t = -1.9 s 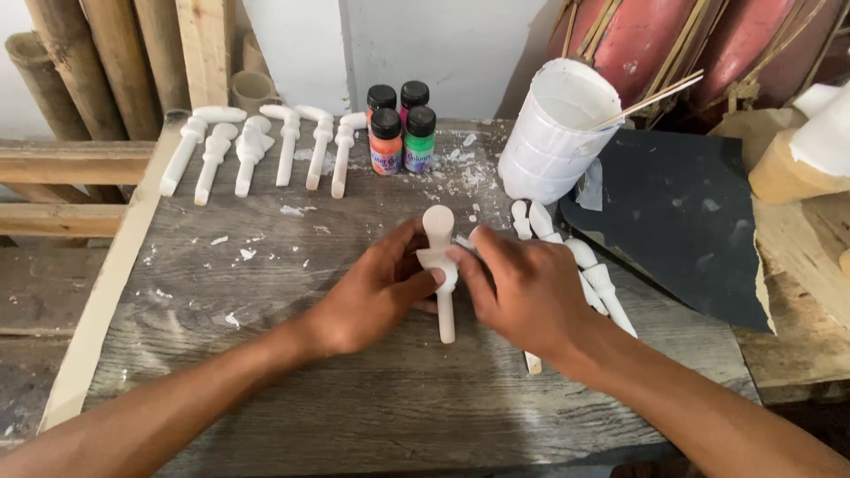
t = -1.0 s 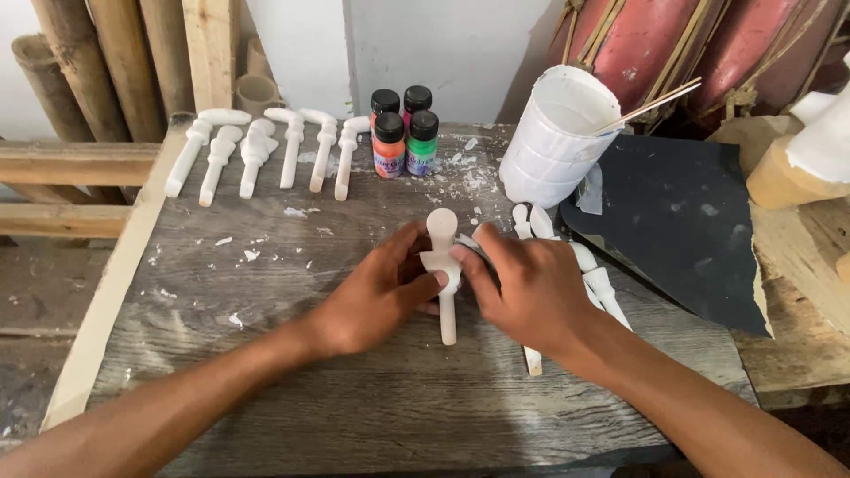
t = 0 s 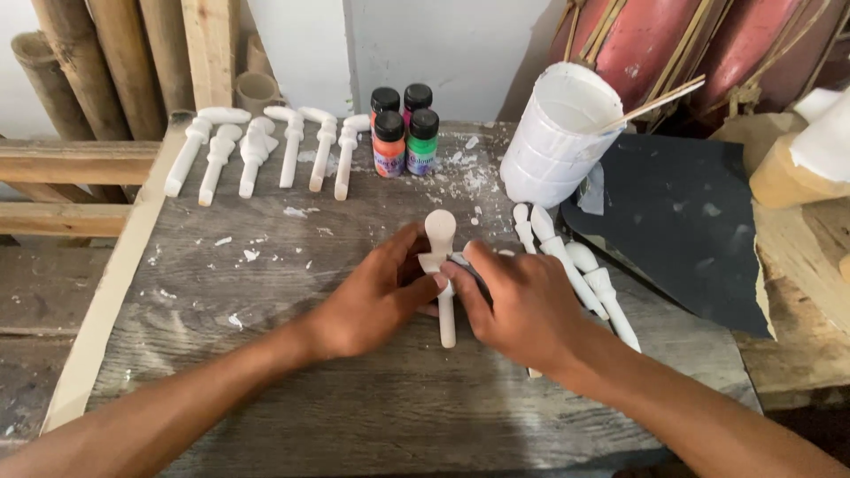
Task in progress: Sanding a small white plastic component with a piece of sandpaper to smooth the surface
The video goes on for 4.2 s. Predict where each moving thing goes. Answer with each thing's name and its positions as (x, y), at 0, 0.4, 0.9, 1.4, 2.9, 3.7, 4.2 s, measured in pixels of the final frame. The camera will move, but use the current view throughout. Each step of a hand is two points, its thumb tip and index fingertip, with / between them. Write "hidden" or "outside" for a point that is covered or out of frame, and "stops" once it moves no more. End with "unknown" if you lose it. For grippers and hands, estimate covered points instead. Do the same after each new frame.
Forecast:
white carved component with oval head and stem: (441, 274) (441, 271) (436, 276) (437, 275) (443, 279) (442, 277) (433, 253)
small folded gray sandpaper piece: (462, 264) (469, 250) (461, 266) (459, 266) (468, 264) (468, 260) (498, 230)
left hand: (440, 278)/(450, 244) (443, 274)/(453, 240) (431, 277)/(448, 246) (429, 276)/(446, 246) (437, 282)/(461, 251) (437, 279)/(459, 245) (432, 259)/(440, 221)
right hand: (447, 272)/(472, 278) (457, 261)/(480, 267) (451, 274)/(479, 281) (449, 274)/(476, 280) (455, 269)/(480, 287) (456, 265)/(480, 281) (488, 230)/(474, 207)

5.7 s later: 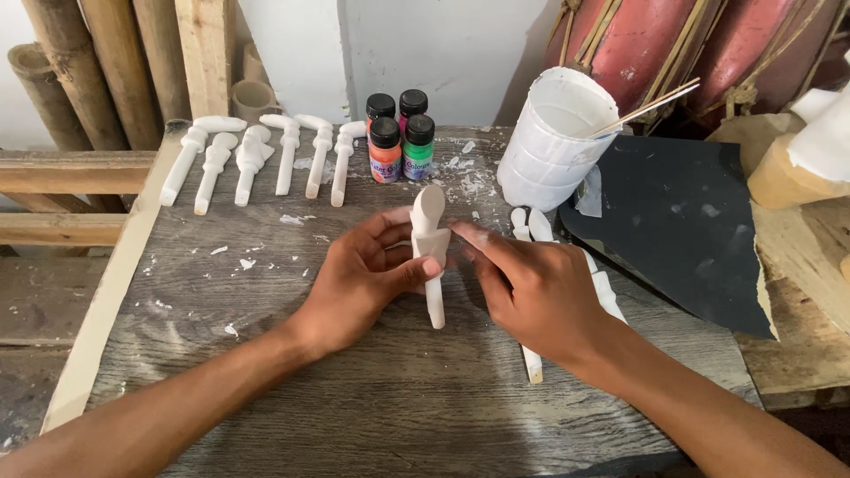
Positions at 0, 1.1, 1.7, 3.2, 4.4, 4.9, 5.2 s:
white carved component with oval head and stem: (430, 252) (437, 281) (432, 283) (453, 289) (446, 274) (451, 277) (452, 283)
small folded gray sandpaper piece: (475, 247) (486, 286) (486, 282) (488, 271) (487, 258) (480, 262) (476, 269)
left hand: (436, 264)/(431, 212) (457, 299)/(454, 267) (455, 305)/(440, 267) (462, 318)/(465, 281) (460, 298)/(463, 266) (467, 309)/(469, 273) (468, 313)/(469, 276)
right hand: (482, 249)/(456, 227) (459, 279)/(488, 294) (458, 282)/(478, 290) (465, 265)/(499, 290) (468, 256)/(498, 276) (455, 263)/(488, 284) (459, 265)/(486, 286)

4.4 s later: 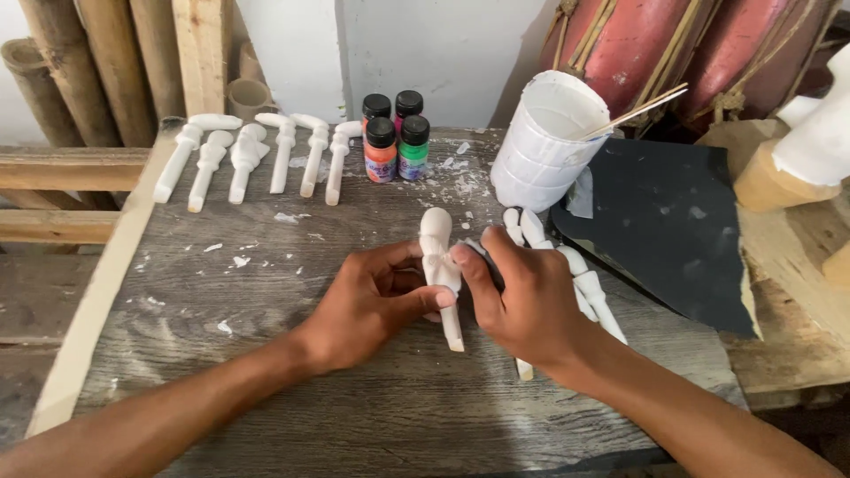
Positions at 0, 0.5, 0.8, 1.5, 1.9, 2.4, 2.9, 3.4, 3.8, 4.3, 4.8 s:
left hand: (453, 296)/(456, 264) (460, 306)/(462, 271) (461, 311)/(462, 275) (455, 299)/(454, 264) (462, 303)/(450, 263) (461, 298)/(437, 289) (459, 297)/(438, 286) (455, 299)/(446, 267) (454, 301)/(445, 262) (458, 297)/(446, 265) (457, 298)/(441, 287)
right hand: (461, 254)/(490, 274) (448, 262)/(481, 282) (452, 263)/(478, 284) (452, 259)/(480, 286) (454, 255)/(478, 285) (451, 272)/(474, 286) (451, 266)/(469, 286) (448, 259)/(463, 286) (461, 245)/(484, 269) (447, 253)/(474, 280) (454, 267)/(486, 288)

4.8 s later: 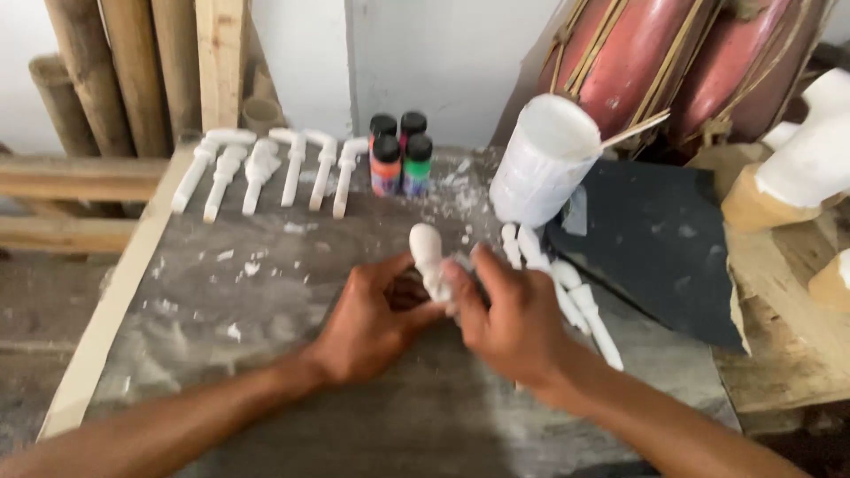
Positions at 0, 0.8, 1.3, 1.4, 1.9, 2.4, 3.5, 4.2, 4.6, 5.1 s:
small folded gray sandpaper piece: (464, 267) (476, 258) (469, 270) (468, 267) (469, 271) (467, 271) (479, 263) (503, 247) (486, 260) (497, 260)
left hand: (455, 304)/(440, 293) (461, 309)/(444, 298) (448, 298)/(449, 294) (449, 297)/(452, 292) (450, 298)/(454, 290) (451, 305)/(461, 276) (450, 296)/(460, 266) (441, 287)/(443, 252) (445, 288)/(450, 250) (439, 283)/(444, 246)
right hand: (452, 274)/(482, 295) (461, 266)/(479, 276) (455, 273)/(484, 292) (450, 269)/(486, 286) (456, 274)/(487, 289) (453, 271)/(483, 297) (464, 263)/(489, 282) (481, 230)/(478, 225) (457, 257)/(457, 255) (469, 250)/(452, 255)

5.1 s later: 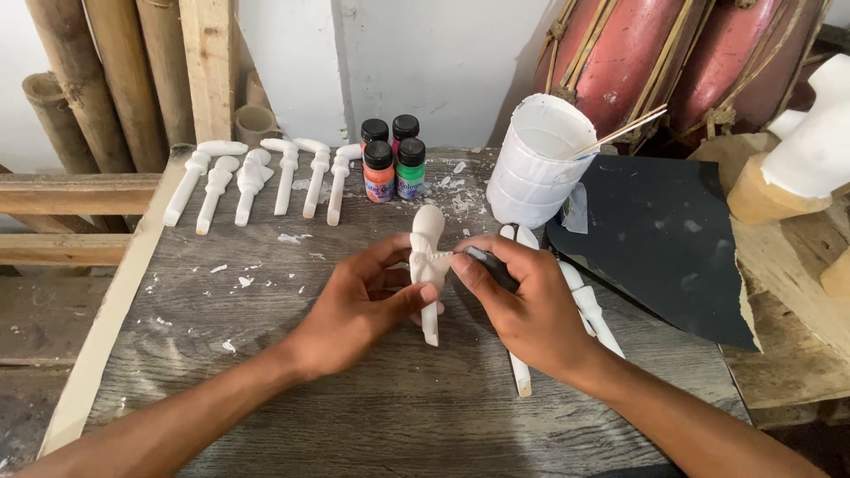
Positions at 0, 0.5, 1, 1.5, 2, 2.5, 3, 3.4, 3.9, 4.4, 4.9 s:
white carved component with oval head and stem: (428, 268) (434, 272) (436, 271) (429, 279) (431, 301) (438, 299) (445, 295) (449, 304) (452, 314) (451, 307) (453, 317)
small folded gray sandpaper piece: (490, 266) (486, 249) (488, 249) (500, 259) (485, 286) (489, 283) (478, 281) (485, 281) (488, 291) stops
left hand: (431, 291)/(437, 251) (421, 268)/(435, 247) (422, 271)/(439, 243) (434, 298)/(447, 263) (437, 301)/(435, 329) (442, 303)/(437, 322) (435, 300)/(467, 279) (441, 310)/(472, 290) (447, 319)/(473, 303) (444, 311)/(473, 292) (447, 321)/(474, 308)
right hand: (461, 257)/(443, 262) (457, 254)/(454, 268) (455, 254)/(453, 267) (483, 259)/(481, 265) (459, 283)/(484, 289) (456, 289)/(480, 279) (458, 288)/(491, 282) (454, 283)/(486, 283) (455, 288)/(493, 289) stops

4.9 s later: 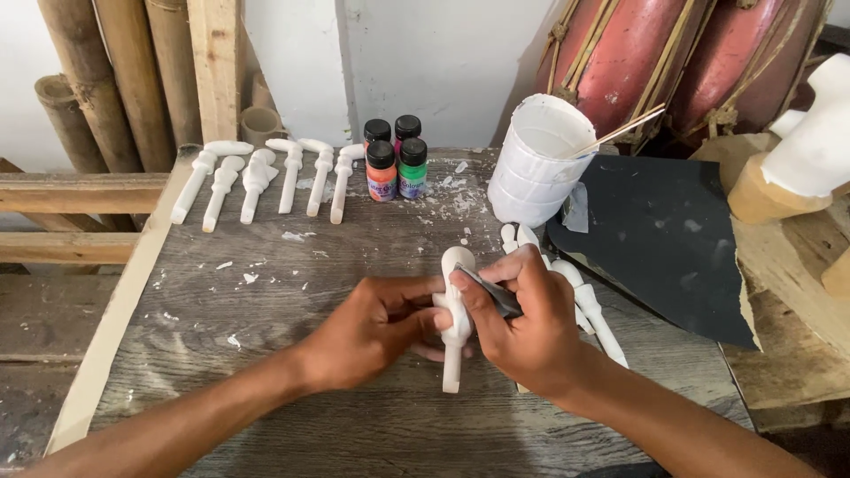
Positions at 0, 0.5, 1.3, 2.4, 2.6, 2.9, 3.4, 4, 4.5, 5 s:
white carved component with oval head and stem: (454, 313) (452, 302) (454, 294) (432, 286) stops
small folded gray sandpaper piece: (491, 291) (496, 285) (527, 255) (473, 271) (475, 271) (477, 261) (465, 275) (467, 271) (466, 270) (482, 252)
left hand: (449, 317)/(475, 305) (441, 299)/(471, 287) (447, 300)/(470, 279) (441, 296)/(423, 304) (442, 295)/(416, 311) (442, 295)/(432, 304) (444, 301)/(425, 305) (445, 299)/(418, 310) (442, 299)/(438, 298) (444, 289)/(419, 306)
right hand: (460, 286)/(496, 287) (463, 283)/(496, 283) (498, 252)/(527, 249) (463, 263)/(457, 259) (466, 264)/(459, 257) (464, 260)/(462, 258) (455, 276)/(452, 265) (450, 277)/(451, 264) (450, 276)/(452, 266) (461, 253)/(466, 243)

